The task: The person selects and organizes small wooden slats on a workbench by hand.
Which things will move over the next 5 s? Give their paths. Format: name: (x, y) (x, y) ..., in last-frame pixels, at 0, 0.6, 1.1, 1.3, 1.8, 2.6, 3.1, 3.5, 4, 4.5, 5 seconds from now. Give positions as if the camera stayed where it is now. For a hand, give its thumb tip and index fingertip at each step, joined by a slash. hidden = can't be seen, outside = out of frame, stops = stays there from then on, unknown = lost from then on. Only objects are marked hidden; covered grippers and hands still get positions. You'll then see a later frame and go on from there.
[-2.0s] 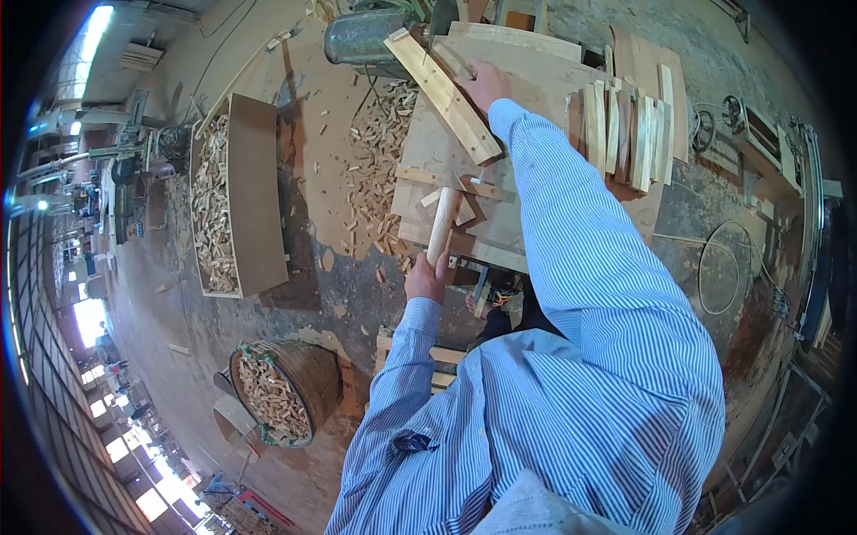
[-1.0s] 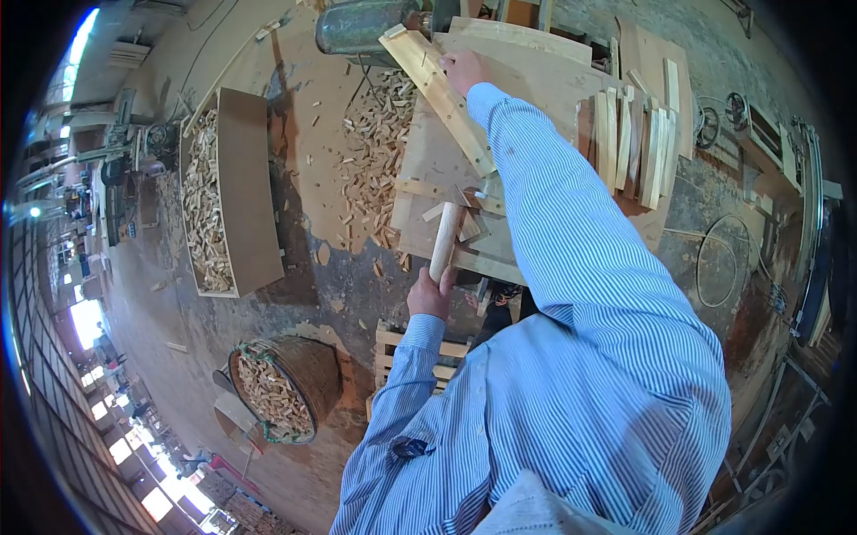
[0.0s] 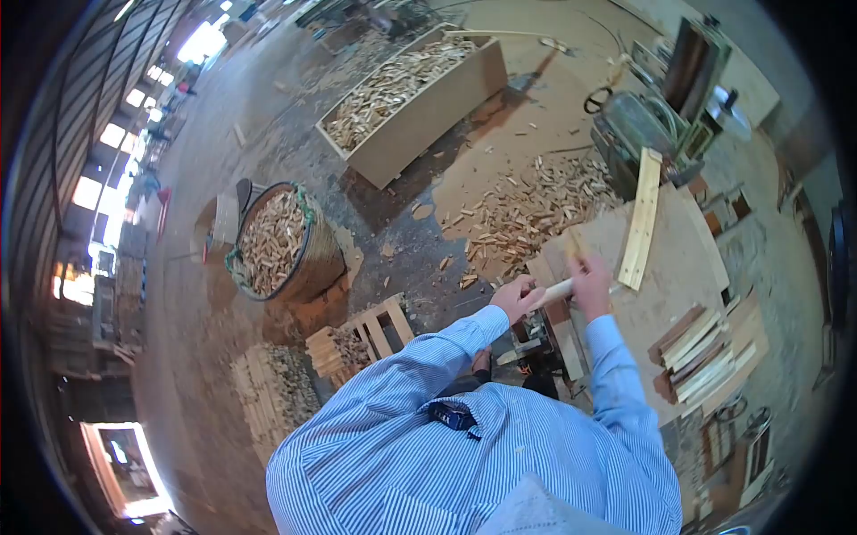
plywood saw sled with wooden handle: (629, 292) (619, 296) (620, 294) (619, 298) (626, 307) (626, 307) (626, 307) (626, 307) (626, 309) (625, 315) (620, 307)
small wooden slat: (576, 249) (456, 195) (371, 166) hidden hidden hidden hidden hidden hidden hidden hidden
small wooden slat: hidden hidden hidden hidden hidden (688, 344) (669, 317) (668, 315) (660, 317) (644, 303) (655, 237)
left hand: (542, 291)/(532, 284) (403, 356)/(403, 361) (356, 191)/(367, 190) (378, 165)/(383, 166) (440, 362)/(432, 361) (447, 325)/(443, 325) (434, 307)/(431, 309) (467, 296)/(465, 293) (504, 317)/(499, 305) (525, 323)/(511, 319) (543, 318)/(520, 312)
right hand: (574, 261)/(578, 257) (480, 287)/(491, 281) (474, 287)/(490, 283) (475, 287)/(492, 283) (614, 312)/(632, 306) (671, 349)/(686, 348) (658, 334)/(677, 327) (659, 326)/(677, 325) (651, 340)/(664, 330) (630, 314)/(641, 315) (647, 253)/(649, 259)

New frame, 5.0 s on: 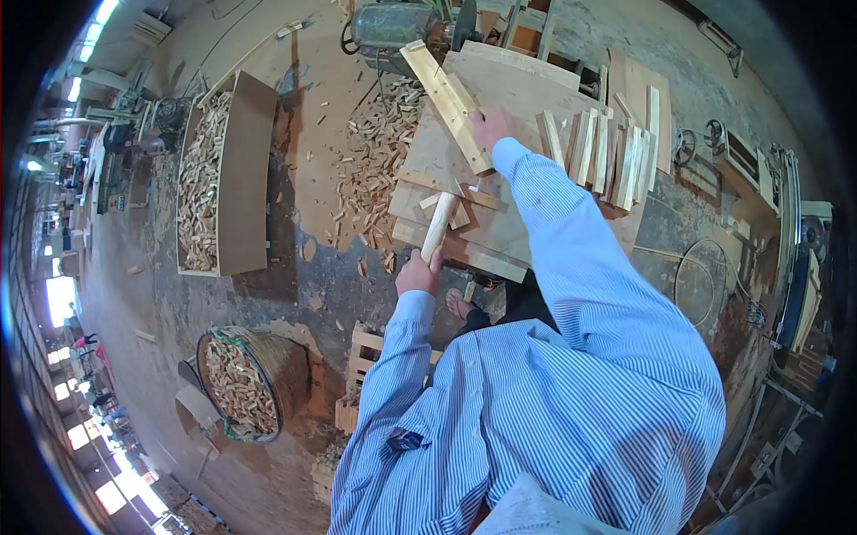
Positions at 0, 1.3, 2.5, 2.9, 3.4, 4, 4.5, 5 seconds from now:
plywood saw sled with wooden handle: (493, 174) (506, 143) (497, 147) (505, 137) (497, 167) (493, 179) (492, 178) (496, 162)
small wooden slat: (463, 96) (483, 58) (460, 52) (474, 49) (459, 73) (452, 79) (441, 71) (445, 56)
left hand: (440, 248)/(422, 261) (452, 215)/(431, 228) (450, 218)/(430, 231) (454, 209)/(433, 221) (441, 246)/(422, 257) (437, 260)/(419, 273) (438, 258)/(419, 271) (443, 240)/(425, 251)
right hand: (469, 115)/(477, 117) (488, 74)/(491, 68) (465, 57)/(464, 58) (483, 54)/(484, 53) (470, 85)/(474, 85) (462, 90)/(465, 94) (450, 81)/(452, 84) (451, 65)/(454, 68)

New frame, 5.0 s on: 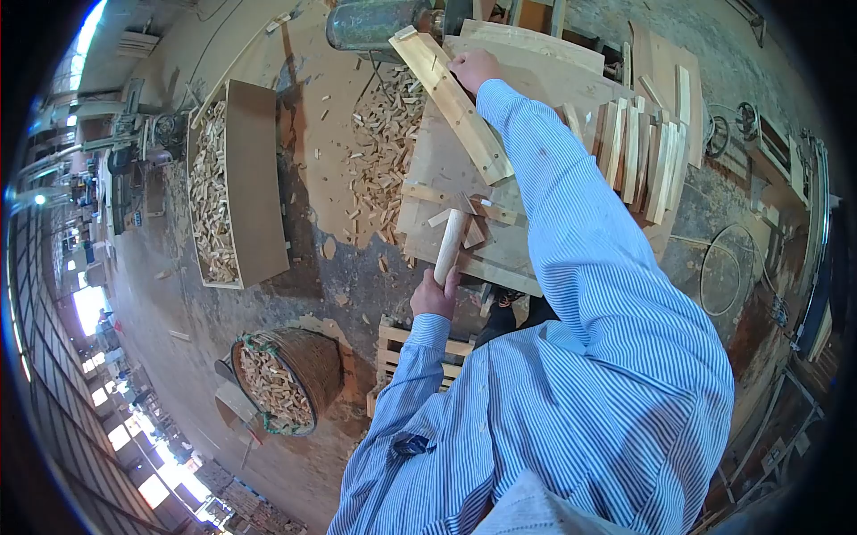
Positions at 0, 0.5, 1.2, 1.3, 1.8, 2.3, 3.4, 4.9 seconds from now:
plywood saw sled with wooden handle: (509, 179) (523, 150) (489, 182) (490, 184) (503, 245) (498, 242) (523, 142) (510, 177)
small wooden slat: (439, 53) (448, 35) (334, 97) hidden hidden hidden hidden hidden
short wooden slat: (573, 124) (573, 124) (573, 124) (573, 124) (564, 173) (467, 114) (456, 41) (441, 52)
left hand: (455, 270)/(437, 279) (462, 242)/(442, 252) (451, 280)/(433, 287) (449, 288)/(432, 293) (445, 307)/(428, 313) (444, 305)/(427, 313) (464, 235)/(444, 248) (455, 266)/(437, 275)
right hand: (447, 64)/(452, 65) (453, 42)/(459, 43) (361, 128)/(361, 102) (284, 178)/(285, 140) (554, 207)/(564, 192) (471, 142)/(481, 131) (460, 54)/(467, 50) (454, 68)/(453, 66)

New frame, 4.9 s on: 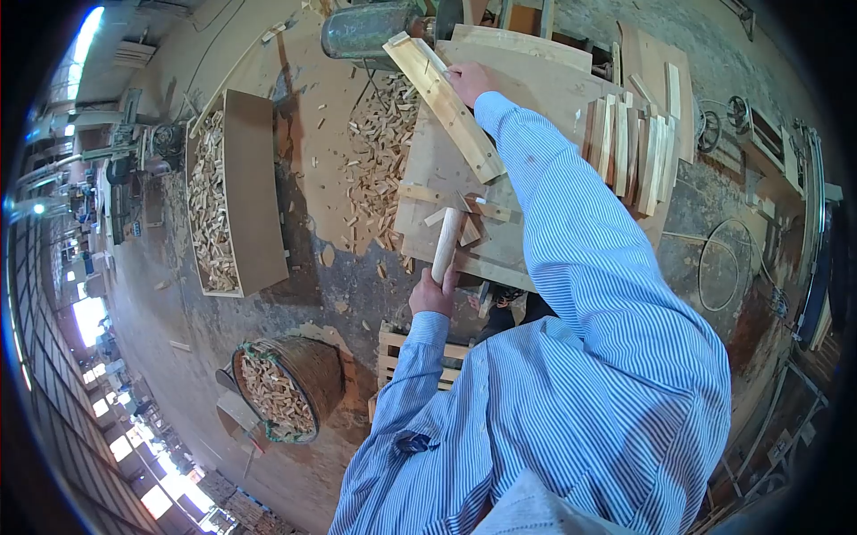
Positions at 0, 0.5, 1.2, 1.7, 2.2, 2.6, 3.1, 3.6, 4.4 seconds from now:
plywood saw sled with wooden handle: (502, 177) (520, 141) (498, 197) (497, 186) (513, 152) (521, 155) (502, 204) (489, 208) (485, 232)
short wooden slat: (434, 59) (461, 49) (436, 78) (431, 65) (449, 49) (460, 59) (374, 317) hidden hidden
left hand: (452, 268)/(435, 277) (460, 238)/(441, 250) (450, 279)/(432, 288) (451, 275)/(434, 283) (458, 249)/(439, 260) (457, 248)/(437, 259) (392, 285)/(398, 279) (425, 387)/(434, 380) (393, 326)/(396, 325)
right hand: (446, 73)/(445, 72) (468, 46)/(469, 49) (451, 91)/(453, 91) (441, 73)/(443, 74) (449, 53)/(450, 55) (459, 67)/(466, 70) (406, 304)/(404, 294) (396, 314)/(404, 298) (399, 320)/(399, 301)

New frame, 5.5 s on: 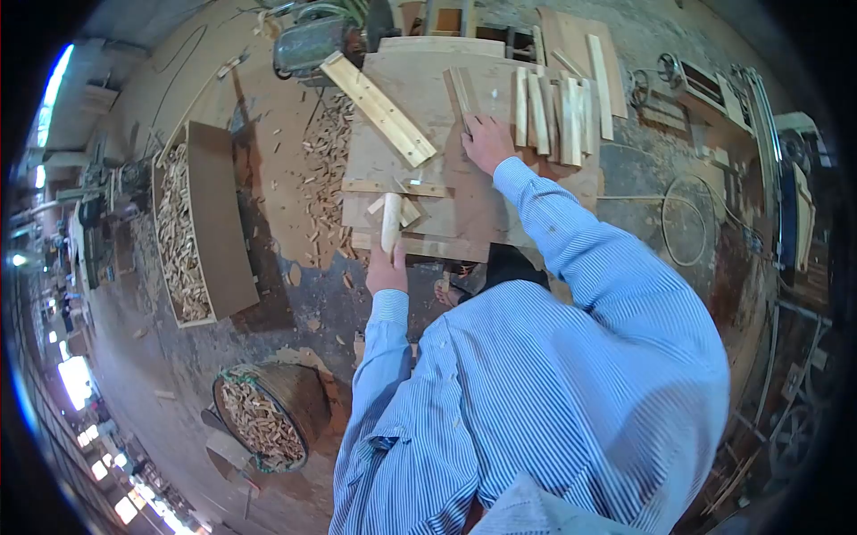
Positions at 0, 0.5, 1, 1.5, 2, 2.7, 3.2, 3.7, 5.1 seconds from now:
plywood saw sled with wooden handle: (439, 154) (432, 158) (428, 159) (430, 128) (443, 112) (430, 143) (434, 121) (440, 112) (429, 121)
small wooden slat: (463, 98) (385, 86) (374, 86) (378, 59) (388, 52) (371, 70) (376, 55) (389, 46) (366, 47)
left hand: (392, 243)/(381, 246) (398, 237)/(383, 247) (400, 226)/(386, 243) (402, 192)/(386, 210) (403, 177)/(384, 192) (399, 217)/(383, 230) (402, 192)/(385, 206) (402, 185)/(386, 198) (401, 196)/(386, 209)
right hand: (464, 133)/(468, 116) (403, 106)/(404, 97) (393, 105)/(392, 96) (396, 78)/(396, 73) (405, 63)/(405, 60) (383, 81)/(383, 80) (386, 60)/(385, 62) (397, 54)/(402, 51) (375, 52)/(376, 53)

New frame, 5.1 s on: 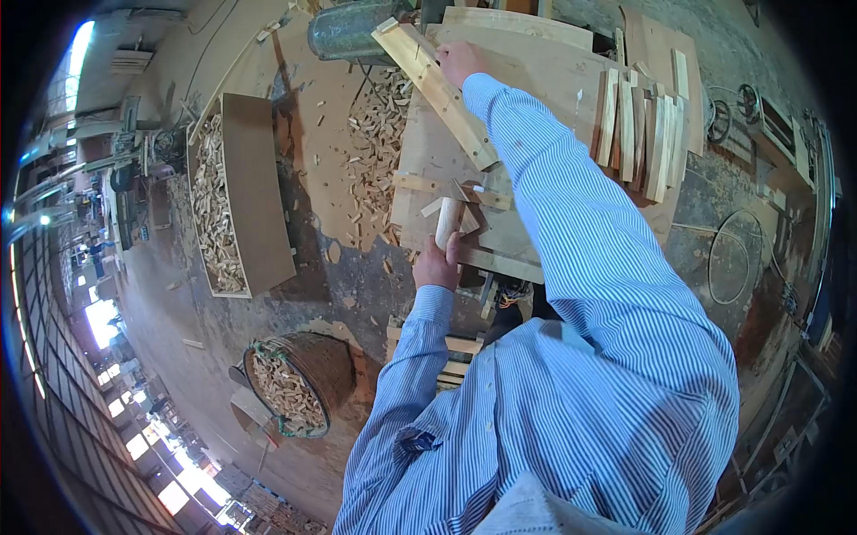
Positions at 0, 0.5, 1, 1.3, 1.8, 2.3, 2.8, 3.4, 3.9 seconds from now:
plywood saw sled with wooden handle: (498, 166) (505, 155) (485, 214) (484, 228) (488, 221) (503, 190) (503, 190) (498, 198) (493, 193)
small wooden slat: (424, 44) (438, 37) (384, 259) (305, 288) (232, 316) hidden hidden hidden hidden
pale wooden slat: (608, 116) (608, 116) (608, 116) (608, 116) (608, 116) (608, 116) (544, 89) (456, 81) (436, 73)
left hand: (455, 235)/(437, 241) (458, 227)/(438, 232) (392, 269)/(394, 259) (381, 349)/(387, 342) (240, 340)/(255, 322) (423, 343)/(418, 336) (389, 305)/(396, 303) (444, 280)/(429, 287) (445, 274)/(430, 280)
right hand: (436, 52)/(436, 52) (440, 49)/(448, 50) (399, 264)/(397, 252) (384, 317)/(385, 302) (383, 325)/(393, 303) (534, 214)/(556, 197) (555, 167)/(556, 157) (460, 123)/(468, 121) (438, 110)/(446, 103)

